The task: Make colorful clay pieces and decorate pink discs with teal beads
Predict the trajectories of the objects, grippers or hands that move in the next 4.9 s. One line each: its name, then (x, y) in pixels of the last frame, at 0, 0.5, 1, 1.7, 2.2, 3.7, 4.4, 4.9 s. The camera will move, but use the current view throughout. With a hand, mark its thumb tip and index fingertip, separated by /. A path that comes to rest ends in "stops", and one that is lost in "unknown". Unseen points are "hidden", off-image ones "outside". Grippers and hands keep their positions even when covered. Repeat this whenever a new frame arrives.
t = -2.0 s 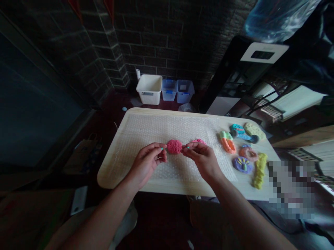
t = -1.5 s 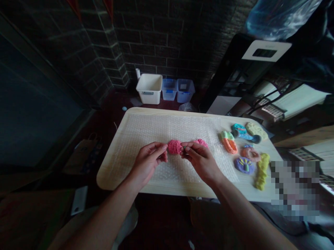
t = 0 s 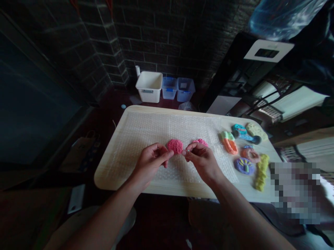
small teal clay bead cluster: hidden hidden hidden (172, 152) (178, 154) (177, 154) (179, 153) (177, 160)
left hand: (174, 151)/(169, 155) (173, 150)/(172, 156) (173, 151)/(174, 151) (176, 152)/(175, 149) (177, 154)/(177, 151) (177, 155)/(176, 152) (156, 141)/(157, 140) (158, 157)/(160, 147)
right hand: (183, 152)/(186, 152) (182, 151)/(187, 152) (185, 149)/(182, 148) (181, 153)/(181, 149) (178, 157)/(178, 155) (177, 158)/(176, 157) (180, 155)/(181, 158) (179, 162)/(179, 164)

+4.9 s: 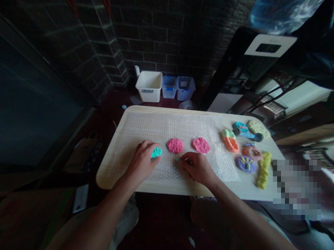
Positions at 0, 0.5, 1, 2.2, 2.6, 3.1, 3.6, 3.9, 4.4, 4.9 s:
teal clay lump: (156, 152) (162, 155) (167, 161) (167, 157) (165, 161) (162, 167) (162, 162) (160, 162) (159, 160) (150, 151)
left hand: (158, 156)/(161, 147) (168, 157)/(169, 151) (175, 164)/(177, 154) (174, 161)/(174, 159) (171, 162)/(170, 156) (172, 168)/(167, 163) (174, 163)/(171, 158) (170, 164)/(170, 159) (167, 165)/(170, 161) (156, 150)/(160, 149)
right hand: (180, 161)/(180, 164) (186, 156)/(184, 156) (177, 164)/(169, 156) (176, 164)/(175, 165) (175, 167)/(169, 166) (171, 173)/(170, 174) (171, 165)/(169, 164) (170, 167)/(165, 167) (173, 167)/(171, 169) (191, 146)/(188, 145)

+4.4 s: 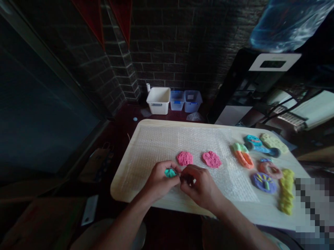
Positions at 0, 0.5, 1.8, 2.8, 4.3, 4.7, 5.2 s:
teal clay lump: (170, 173) (161, 164) stops
small teal clay bead cluster: (190, 173) (190, 173) (191, 171) hidden (186, 165) stops
left hand: (178, 178)/(180, 174) (167, 163)/(171, 161) (190, 174)/(193, 171) (186, 167)/(191, 166) stops
right hand: (184, 181)/(182, 183) (201, 160)/(198, 159) (202, 162)/(198, 162) (211, 160)/(209, 164) (205, 163)/(197, 166) (203, 169)/(201, 167) (205, 173)/(208, 171)

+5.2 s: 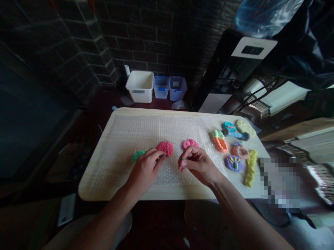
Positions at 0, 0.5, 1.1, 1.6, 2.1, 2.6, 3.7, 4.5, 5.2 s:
right hand: (181, 163)/(184, 161) (184, 158)/(183, 160) (184, 158)/(183, 161) (184, 157)/(179, 160) (180, 158)/(177, 158) (178, 159)/(182, 159) (174, 160)/(173, 161) (173, 166)/(177, 165) (175, 162)/(177, 160)

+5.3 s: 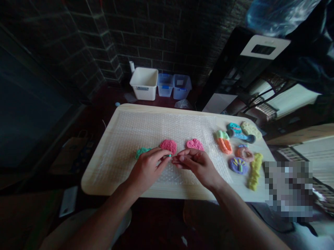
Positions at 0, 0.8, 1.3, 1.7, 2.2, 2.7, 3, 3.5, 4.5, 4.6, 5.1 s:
small teal clay bead cluster: (170, 156) (169, 155) (171, 156) (173, 157) (173, 158) (169, 154) (172, 164) (171, 161) (168, 154) stops
left hand: (168, 158)/(173, 156) (168, 157)/(172, 155) (170, 158)/(173, 155) (172, 160)/(174, 158) (172, 160)/(174, 158) (168, 156)/(171, 154) (171, 166)/(176, 163) (167, 161)/(171, 161) (168, 156)/(172, 154) stops
right hand: (180, 157)/(179, 157) (184, 153)/(179, 154) (180, 159)/(179, 154) (178, 162)/(176, 157) (178, 162)/(176, 159) (177, 161)/(177, 164) (183, 154)/(183, 156) (175, 155)/(176, 157) (174, 157)/(176, 159) stops

